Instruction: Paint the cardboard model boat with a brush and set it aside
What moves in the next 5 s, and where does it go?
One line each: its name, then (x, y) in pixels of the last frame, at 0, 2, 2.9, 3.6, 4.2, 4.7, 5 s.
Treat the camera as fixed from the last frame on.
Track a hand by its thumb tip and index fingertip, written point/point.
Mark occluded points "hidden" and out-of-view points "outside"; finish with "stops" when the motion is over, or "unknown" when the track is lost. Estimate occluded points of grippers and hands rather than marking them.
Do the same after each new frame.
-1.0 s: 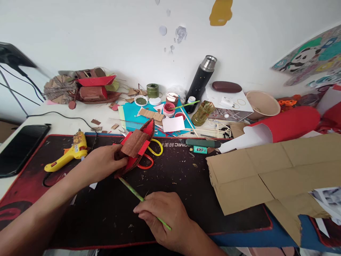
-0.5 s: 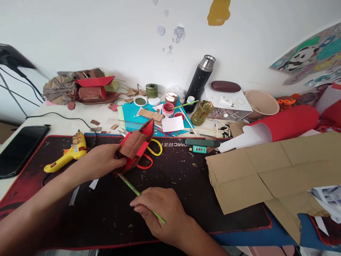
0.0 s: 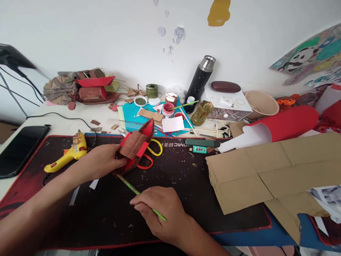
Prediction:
red and brown cardboard model boat: (135, 147) (134, 149) (143, 148) (142, 147) (143, 148) (143, 149) (160, 168)
green-handled paintbrush: (141, 196) (156, 192) (196, 179) (197, 175) (195, 175) (193, 177) (216, 184)
left hand: (125, 159)/(121, 160) (124, 161)/(120, 160) (125, 149)/(126, 146) (124, 171)/(125, 163) (126, 166)/(129, 164) (123, 162)/(126, 163) (136, 181)/(138, 183)
right hand: (135, 208)/(128, 207) (158, 194)/(146, 203) (211, 179)/(198, 186) (211, 175)/(200, 182) (211, 174)/(199, 183) (212, 177)/(200, 186) (237, 185)/(226, 196)

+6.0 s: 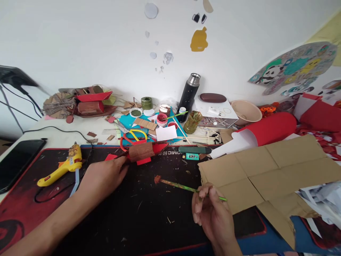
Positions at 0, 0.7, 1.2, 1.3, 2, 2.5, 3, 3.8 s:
green-handled paintbrush: (190, 189) (185, 188) (183, 187) (183, 188) (181, 188) (180, 188) (180, 188) (178, 179)
left hand: (123, 164)/(124, 167) (119, 168)/(120, 168) (120, 169)/(122, 164) (120, 168)/(122, 163) (109, 166)/(112, 164) (98, 167)/(92, 182) (113, 170)/(111, 153) (123, 166)/(113, 138)
right hand: (210, 185)/(200, 197) (202, 184)/(193, 194) (199, 183)/(190, 193) (198, 183)/(190, 193) (197, 183)/(189, 194) (195, 182)/(188, 192) (196, 183)/(188, 193) (198, 174)/(190, 185)

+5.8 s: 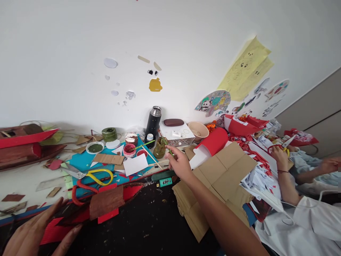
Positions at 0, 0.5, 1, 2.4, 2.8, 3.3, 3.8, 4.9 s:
red and brown cardboard model boat: (107, 203) (107, 203) (107, 203) (108, 201) (109, 197) (97, 183) (88, 181) (89, 182)
right hand: (166, 153)/(164, 146) (167, 151)/(168, 143) (179, 156)/(175, 153) (146, 205)/(142, 213) (145, 205)/(142, 214) (146, 206)/(142, 214) (145, 206)/(142, 216) (144, 208)/(141, 217)

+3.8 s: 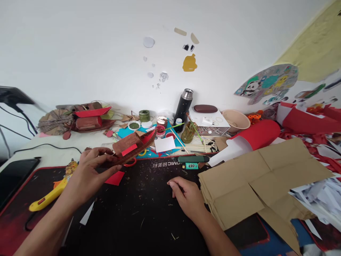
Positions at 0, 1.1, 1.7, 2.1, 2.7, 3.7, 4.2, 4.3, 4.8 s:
red and brown cardboard model boat: (129, 147) (130, 148) (128, 148) (131, 148) (137, 155) (138, 156) (141, 159) stops
left hand: (121, 163)/(118, 163) (123, 163)/(117, 163) (120, 161)/(116, 160) (122, 163)/(118, 159) (125, 169)/(123, 167) (125, 170)/(122, 167) (126, 171)/(125, 167) stops

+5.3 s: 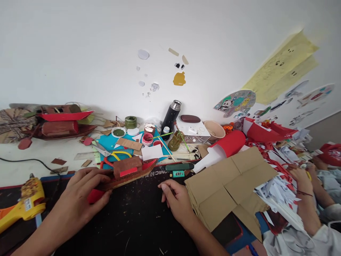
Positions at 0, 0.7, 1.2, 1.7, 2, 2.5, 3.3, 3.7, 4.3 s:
red and brown cardboard model boat: (128, 171) (134, 176) stops
green-handled paintbrush: (185, 142) (185, 142) (185, 142) (185, 142) (185, 142) (184, 141) (182, 135) (180, 135) (198, 131)
left hand: (110, 189)/(110, 183) (112, 194)/(118, 188) (110, 197)/(117, 188) (111, 195)/(118, 188) (110, 194)/(117, 186) (109, 191)/(115, 184) (111, 190)/(116, 185) stops
right hand: (161, 182)/(156, 188) (162, 173)/(158, 170) (162, 172)/(157, 171) (163, 167)/(158, 169) (180, 154)/(175, 159) (194, 150)/(185, 153) (185, 143)/(181, 147) (188, 148)/(183, 153) (213, 140)/(209, 147)

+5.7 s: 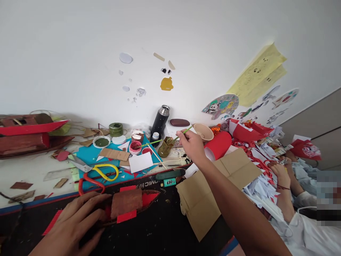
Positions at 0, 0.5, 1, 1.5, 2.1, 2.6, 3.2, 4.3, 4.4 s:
green-handled paintbrush: (181, 134) (173, 137) (174, 137) (176, 137) (176, 138) stops
left hand: (100, 223)/(107, 219) (101, 244)/(110, 216) (103, 224)/(112, 214) (102, 223)/(114, 207) (93, 217)/(102, 206) (94, 216)/(102, 205) (92, 216)/(101, 206) (112, 195)/(118, 176) (112, 195)/(118, 176)
right hand: (177, 131)/(176, 139) (171, 135)/(172, 142) (170, 137)/(171, 144) (172, 136)/(172, 144) stops

